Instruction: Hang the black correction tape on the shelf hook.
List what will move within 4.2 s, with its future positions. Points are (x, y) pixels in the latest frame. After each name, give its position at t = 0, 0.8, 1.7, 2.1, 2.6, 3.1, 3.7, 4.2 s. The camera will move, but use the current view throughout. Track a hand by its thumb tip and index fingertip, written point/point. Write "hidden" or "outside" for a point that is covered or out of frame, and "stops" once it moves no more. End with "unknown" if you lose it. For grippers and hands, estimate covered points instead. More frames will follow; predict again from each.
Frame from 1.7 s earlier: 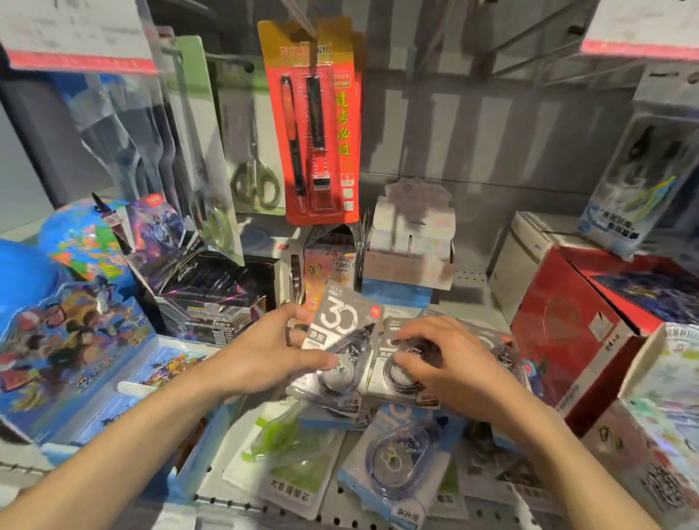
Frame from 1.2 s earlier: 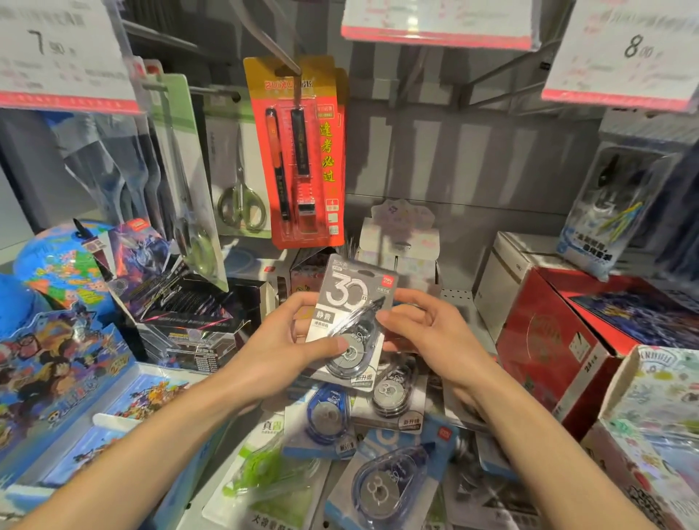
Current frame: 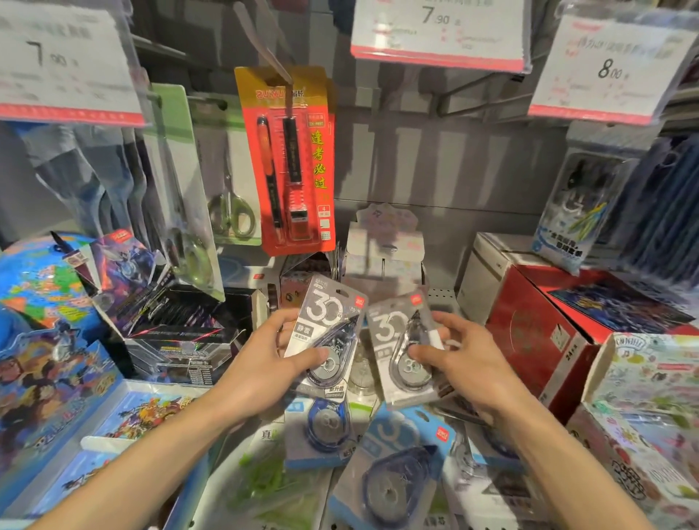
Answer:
black correction tape pack: (325, 337) (467, 283) outside outside outside (667, 154) (647, 185) outside
black correction tape pack: (404, 348) (602, 279) outside outside outside (666, 184) (607, 171) hidden
left hand: (325, 353)/(313, 317) (459, 306)/(438, 259) (696, 248)/(686, 186) outside outside (665, 187)/(653, 122) (645, 209)/(616, 159) outside
right hand: (410, 354)/(424, 320) (608, 289)/(629, 243) outside outside outside outside (652, 195)/(631, 198) outside/(693, 219)

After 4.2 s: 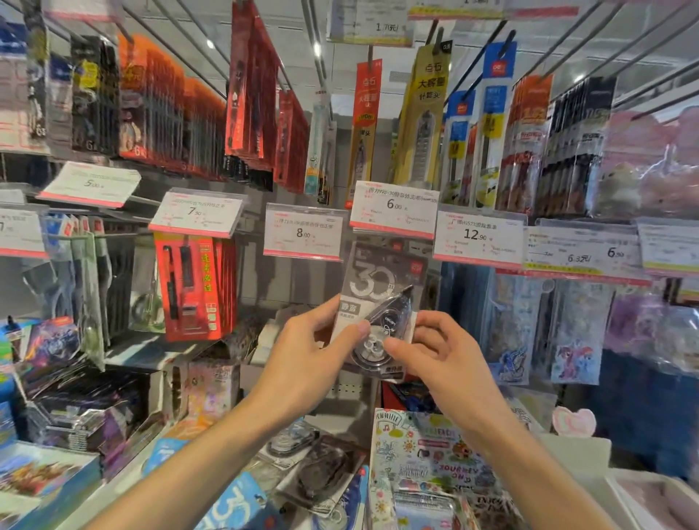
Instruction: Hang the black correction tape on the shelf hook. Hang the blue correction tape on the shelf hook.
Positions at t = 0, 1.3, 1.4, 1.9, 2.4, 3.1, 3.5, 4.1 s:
black correction tape pack: (379, 311) (392, 289) (392, 291) (389, 299) (375, 286) (373, 283) stops
left hand: (367, 321)/(378, 299) (358, 179)/(361, 205) (358, 179)/(361, 205) (354, 215)/(359, 222) (358, 295)/(343, 261) (356, 280)/(341, 263) (332, 293)/(336, 282) (277, 405)/(281, 400)
right hand: (384, 341)/(399, 319) (412, 312)/(424, 281) (413, 312)/(422, 284) (408, 309)/(428, 277) (385, 301)/(413, 266) (382, 283)/(394, 273) (413, 300)/(415, 294) (437, 417)/(427, 413)

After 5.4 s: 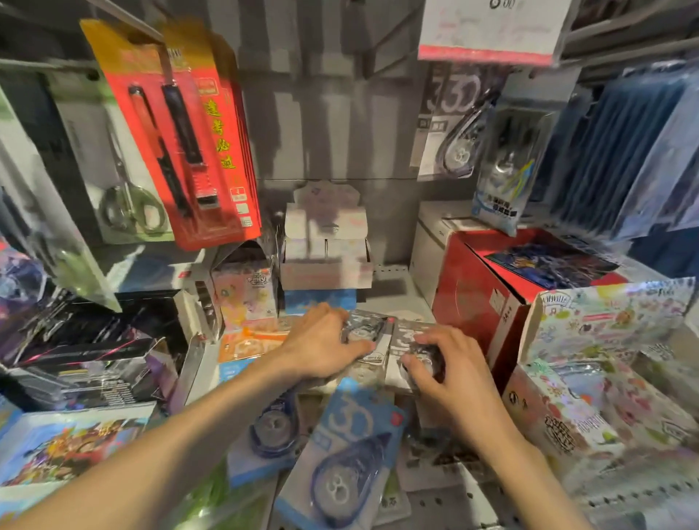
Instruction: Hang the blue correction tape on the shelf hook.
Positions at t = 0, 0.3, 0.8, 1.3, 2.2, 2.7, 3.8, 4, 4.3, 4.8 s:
black correction tape pack: (364, 337) (367, 330) (351, 323) (334, 318) (288, 327) (260, 317) (501, 230) (568, 200) (605, 108) outside
black correction tape pack: (415, 358) (418, 357) (409, 367) (411, 356) (333, 336) (322, 328) outside outside outside outside
left hand: (375, 343)/(343, 346) (382, 344)/(346, 341) (361, 353)/(346, 314) (337, 337)/(319, 310) (313, 336)/(295, 312) (274, 339)/(259, 307) (565, 262)/(480, 190) (633, 233)/(563, 145) (662, 155)/(610, 25) outside
right hand: (406, 361)/(415, 344) (406, 355)/(413, 338) (388, 320)/(393, 301) (394, 345)/(412, 322) (321, 355)/(326, 309) (330, 353)/(348, 323) (696, 255)/(662, 211) outside outside outside

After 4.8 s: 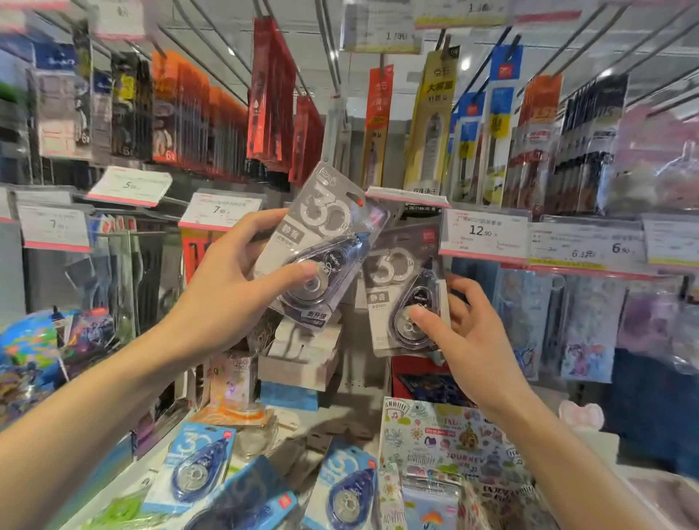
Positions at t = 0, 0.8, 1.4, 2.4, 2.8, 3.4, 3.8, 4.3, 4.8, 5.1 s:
black correction tape pack: (322, 247) (308, 257) (342, 296) (408, 302) (399, 285) (394, 289) (394, 290) (384, 280) stops
black correction tape pack: (405, 290) (392, 285) (395, 276) hidden hidden hidden hidden hidden hidden hidden
left hand: (316, 267)/(302, 214) (306, 279)/(287, 240) (335, 306)/(325, 275) (371, 209)/(370, 208) (367, 200)/(375, 205) (361, 298)/(360, 279) (369, 290)/(367, 274) (365, 286)/(358, 253) (359, 289)/(355, 264) (348, 310)/(349, 301)
right hand: (415, 309)/(432, 279) (402, 291)/(424, 265) (384, 316)/(377, 309) (420, 332)/(442, 297) (411, 308)/(439, 271) (406, 309)/(430, 267) (408, 303)/(428, 269) (397, 291)/(417, 269) (398, 297)/(409, 276) (444, 311)/(442, 307)

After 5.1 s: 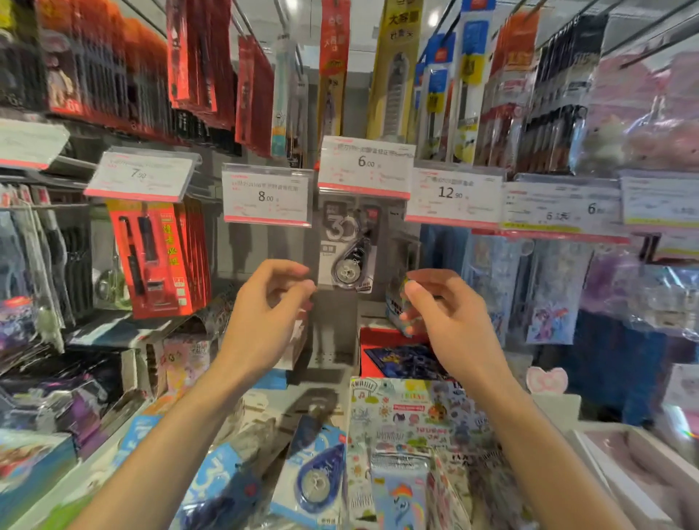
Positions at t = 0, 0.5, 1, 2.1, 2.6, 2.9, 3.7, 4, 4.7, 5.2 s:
blue correction tape pack: (210, 478) (210, 478) (210, 478) (183, 452) (105, 401) (44, 411) (71, 401) (81, 393) (85, 343) (248, 328)
blue correction tape pack: (148, 467) (148, 467) (148, 467) (148, 467) (148, 467) (142, 464) (124, 402) (147, 400) (167, 354) (343, 338)
left hand: (307, 286)/(308, 276) (229, 383)/(234, 369) (104, 389)/(103, 375) (189, 439)/(191, 433) (113, 425)/(125, 387) (75, 420)/(83, 387) (108, 407)/(109, 384) (116, 408)/(117, 378) (120, 358)/(129, 317) (267, 335)/(261, 292)
right hand: (412, 283)/(409, 278) (394, 393)/(385, 393) (232, 386)/(226, 385) (240, 408)/(238, 409) (203, 365)/(198, 360) (133, 456)/(161, 438) (99, 444)/(160, 374) (144, 420)/(189, 375) (170, 378)/(226, 336) (358, 349)/(378, 303)

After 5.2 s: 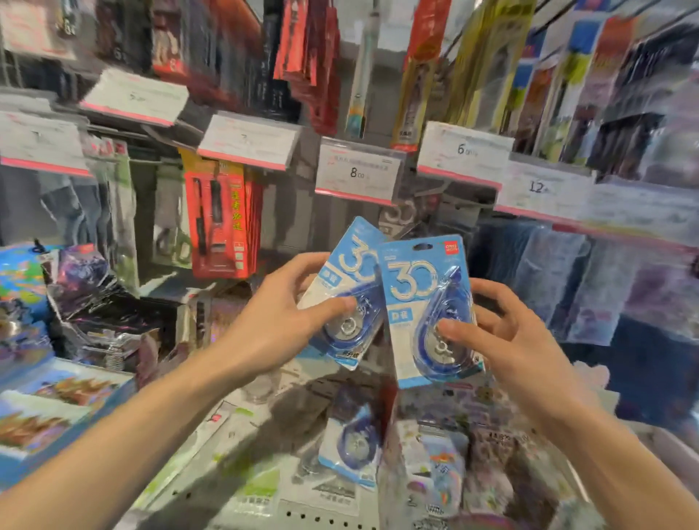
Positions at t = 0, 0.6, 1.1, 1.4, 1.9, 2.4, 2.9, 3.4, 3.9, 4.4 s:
blue correction tape pack: (347, 293) (383, 238) (380, 196) (369, 204) (355, 221) (398, 252) (442, 269) (443, 237) (437, 249) (425, 244)
blue correction tape pack: (431, 311) (508, 294) (470, 246) (456, 250) (411, 239) (406, 236) (400, 232) (400, 232) (400, 232) hidden
left hand: (347, 303)/(343, 262) (384, 252)/(369, 202) (380, 214)/(360, 156) (370, 219)/(355, 165) (354, 238)/(338, 199) (389, 262)/(394, 232) (402, 182)/(402, 195) (433, 122)/(423, 149) (427, 136)/(423, 154) (399, 235)/(391, 232)
right hand: (441, 323)/(453, 285) (510, 310)/(508, 272) (468, 259)/(486, 225) (455, 252)/(480, 221) (417, 242)/(434, 237) (421, 267)/(415, 253) (459, 284)/(467, 242) (459, 246)/(477, 209) (459, 252)/(470, 216) (440, 250)/(464, 214)

